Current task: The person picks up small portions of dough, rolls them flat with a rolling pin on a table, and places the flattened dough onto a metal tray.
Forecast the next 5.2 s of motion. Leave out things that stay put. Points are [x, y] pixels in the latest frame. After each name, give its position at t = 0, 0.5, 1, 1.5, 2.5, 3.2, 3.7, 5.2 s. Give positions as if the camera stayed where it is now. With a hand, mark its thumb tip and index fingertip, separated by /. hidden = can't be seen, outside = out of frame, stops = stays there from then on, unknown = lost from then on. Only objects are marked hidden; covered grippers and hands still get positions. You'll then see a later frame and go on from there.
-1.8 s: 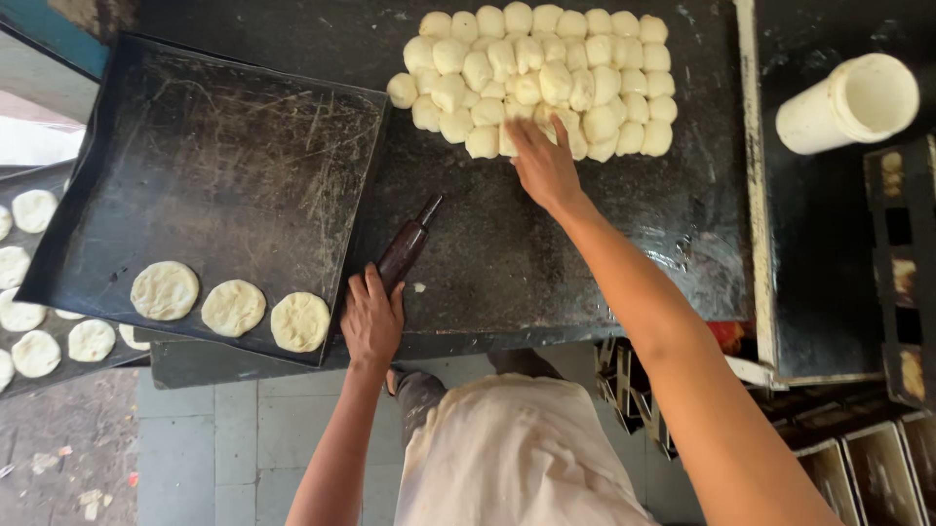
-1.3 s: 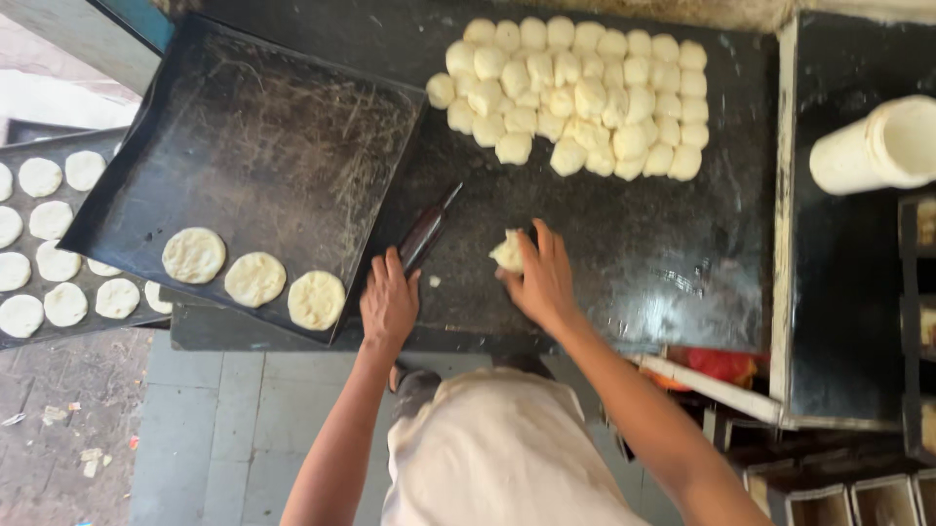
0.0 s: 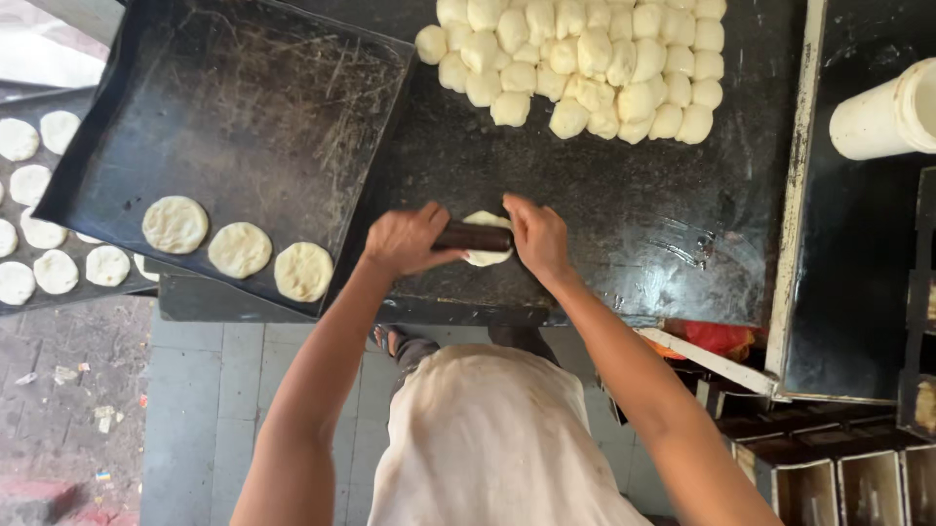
dark wooden rolling pin: [468, 237] [398, 221] [383, 260] [383, 260] [383, 260] [383, 260] [484, 201] [495, 212]
dough piece: [486, 238] [476, 227] [343, 220] [454, 252] [117, 173] stops
dough piece: [569, 118] [569, 118] [569, 118] [569, 118] [569, 118] [569, 118] [649, 110] [345, 170]
left hand: [466, 244]/[437, 212] [417, 253]/[386, 237] [290, 240]/[277, 218] [176, 185]/[184, 185] [297, 437]/[296, 447] [296, 337]/[290, 334] [464, 253]/[454, 218] [497, 237]/[472, 196]
right hand: [518, 182]/[516, 170] [482, 227]/[493, 204] [357, 204]/[359, 195] [452, 237]/[458, 228] [152, 154]/[137, 153] [189, 359]/[177, 345] [633, 133]/[626, 118] [542, 189]/[542, 188]

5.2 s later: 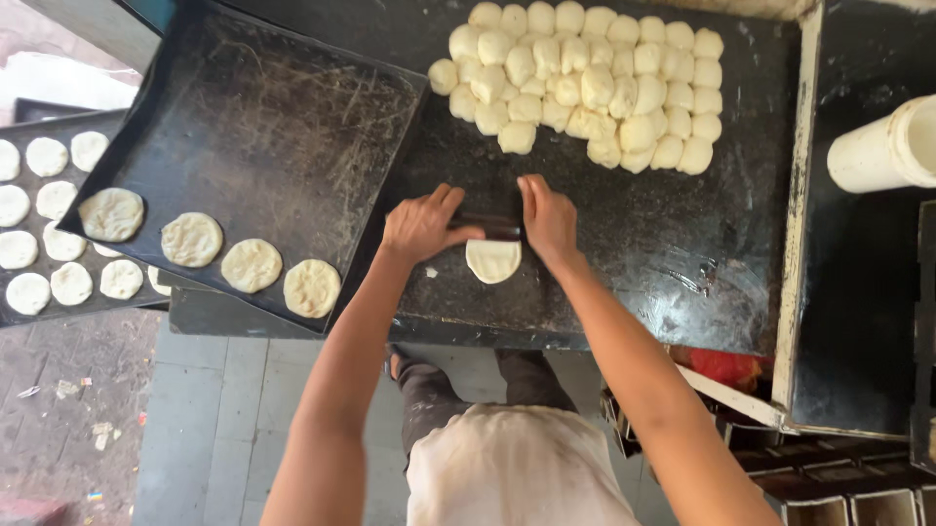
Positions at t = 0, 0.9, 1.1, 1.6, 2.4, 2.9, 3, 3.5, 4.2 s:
dark wooden rolling pin: [480, 228] [379, 209] stops
metal tray with sixteen dough rounds: hidden outside outside outside [755, 259] [31, 233] outside [70, 205] [70, 205]
left hand: [482, 251]/[456, 214] [502, 290]/[506, 273] [760, 317]/[779, 283] outside [506, 277]/[521, 230] outside outside/[13, 508] [211, 447]/[210, 445] [113, 292]/[77, 296]
right hand: [521, 203]/[522, 202] [450, 226]/[452, 207] [646, 270]/[661, 258] [724, 495]/[712, 480] unknown

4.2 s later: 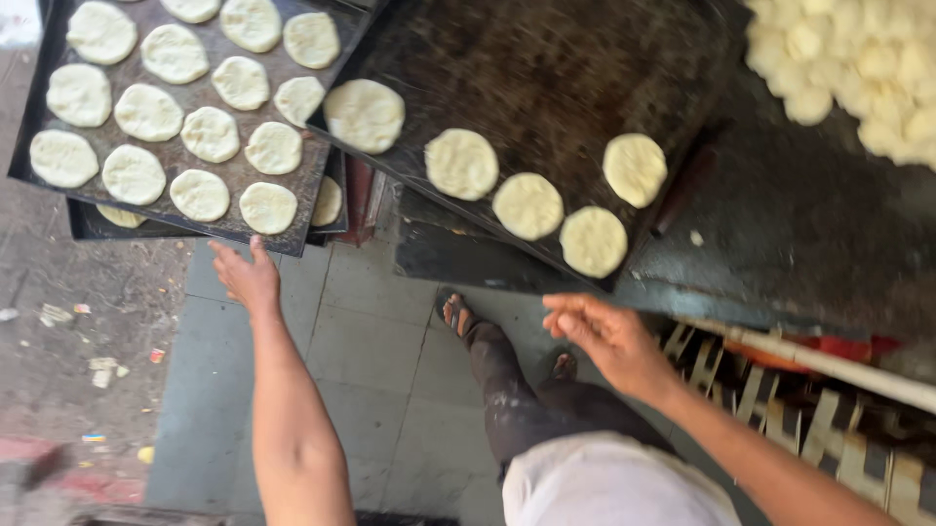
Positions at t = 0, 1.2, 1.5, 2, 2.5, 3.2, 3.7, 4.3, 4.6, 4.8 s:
dark wooden rolling pin: [684, 187] [699, 173] [714, 180] [721, 185] [764, 187] [684, 218] [702, 202] [687, 182] [690, 178] [700, 180]
dough piece: hidden [777, 187] [771, 152] [750, 200] [784, 209] [755, 242] [581, 128] [573, 116] stops
dough piece: hidden [860, 47] [860, 47] [860, 47] [860, 47] [860, 47] [860, 47] [852, 112] [803, 128] [761, 191]
left hand: [264, 239]/[216, 241] [668, 226]/[683, 176] [690, 228]/[683, 185] [689, 230]/[684, 183] [731, 219]/[715, 187] [680, 233]/[649, 224] [681, 234]/[655, 218] [682, 215]/[648, 199] [686, 219]/[653, 201] [689, 222]/[659, 202]
right hand: [569, 322]/[551, 305] [798, 201]/[800, 176] [768, 189]/[766, 159] [769, 189]/[753, 163] [795, 180]/[785, 169] [736, 219]/[731, 212] [598, 127]/[579, 130] [829, 137]/[832, 113] [782, 167]/[775, 145] [760, 208]/[757, 166]

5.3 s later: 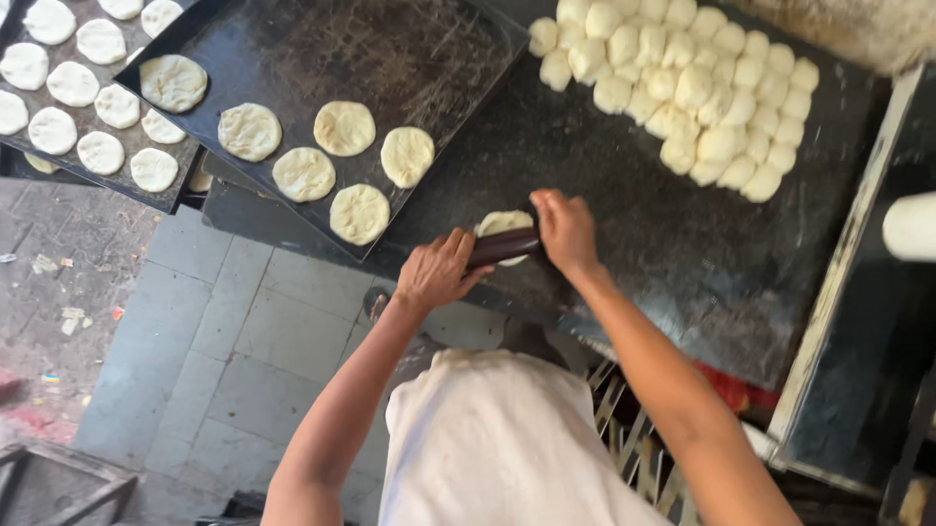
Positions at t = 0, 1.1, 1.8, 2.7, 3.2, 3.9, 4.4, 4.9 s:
dark wooden rolling pin: [497, 247] [443, 232] [434, 229] [444, 216] [456, 213] [507, 264] [472, 241] [455, 202]
dough piece: [505, 235] [296, 97] [301, 90] stops
dough piece: [556, 70] [556, 70] [556, 70] [554, 227] [536, 217] [530, 234] [362, 138] [231, 50]
left hand: [486, 259]/[462, 233] [450, 253]/[424, 236] [445, 249]/[416, 237] [443, 243]/[414, 222] [454, 251]/[429, 224] [499, 264]/[492, 231] [476, 266]/[454, 249] [454, 236]/[432, 214]
right hand: [532, 192]/[531, 189] [311, 96]/[302, 84] [428, 191]/[422, 186] [544, 246]/[555, 205] [494, 264]/[527, 205] [571, 210]/[580, 196] [367, 133]/[368, 137] [444, 74]/[445, 63]

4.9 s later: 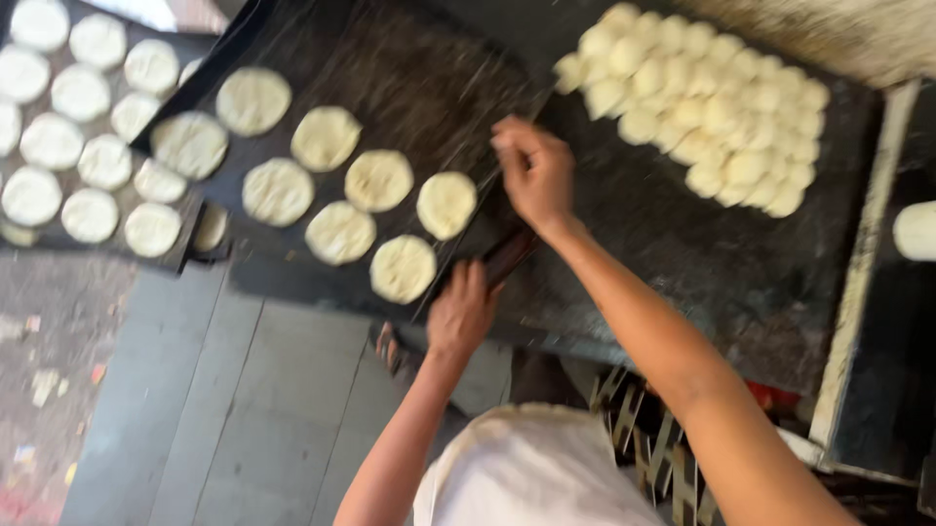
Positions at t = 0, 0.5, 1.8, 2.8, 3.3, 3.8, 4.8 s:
dark wooden rolling pin: [505, 257] [516, 256] [583, 326] [515, 267] [541, 252] [535, 254] [534, 272]
dough piece: [570, 72] [636, 262] [349, 51] stops
dough piece: [638, 126] [638, 126] [638, 126] [614, 210] [601, 256] [585, 272] [584, 291]
left hand: [503, 292]/[481, 269] [518, 284]/[487, 265] [569, 326]/[566, 285] [516, 290]/[496, 269] [532, 282]/[507, 260] [530, 286]/[504, 263] [533, 298]/[503, 278]
right hand: [509, 139]/[510, 128] [623, 271]/[644, 233] [641, 268]/[649, 250] [498, 180]/[498, 158] [644, 272]/[641, 240] [590, 297]/[611, 251] [592, 300]/[598, 288]

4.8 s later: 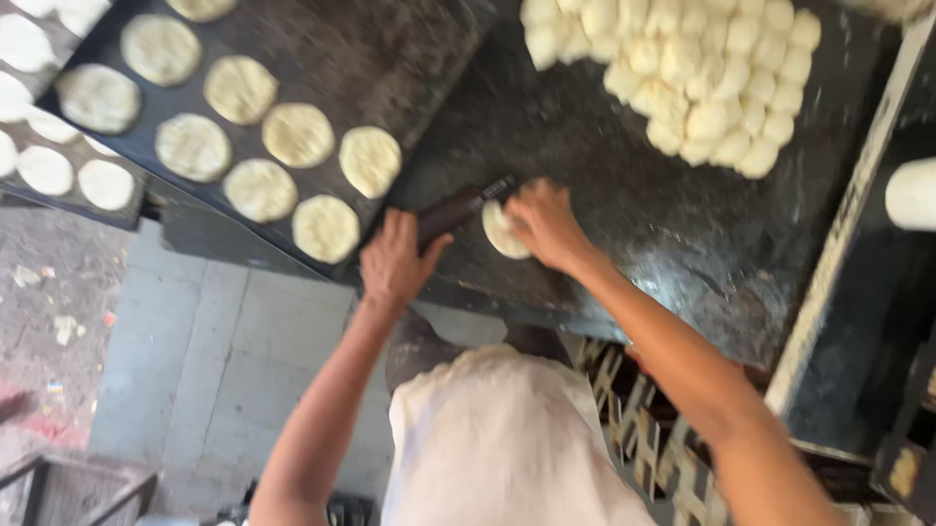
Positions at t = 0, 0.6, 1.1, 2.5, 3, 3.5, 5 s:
dark wooden rolling pin: [446, 215] [451, 228] [446, 196] [502, 224] [431, 215] [437, 209] [446, 190]
dough piece: [506, 229] [263, 17] stops
dough piece: [544, 45] [544, 45] [555, 15] [520, 213] [464, 207] [326, 67] [326, 67]
left hand: [448, 243]/[414, 225] [447, 238]/[423, 218] [443, 231]/[411, 210] [505, 233]/[490, 188] [441, 237]/[415, 217] [435, 235]/[411, 212] [438, 223]/[414, 191]
right hand: [507, 238]/[513, 225] [306, 61]/[294, 51] [561, 64]/[552, 30] [551, 190]/[552, 187] [457, 181]/[455, 179] [440, 133]/[439, 134] [523, 206]/[523, 159]

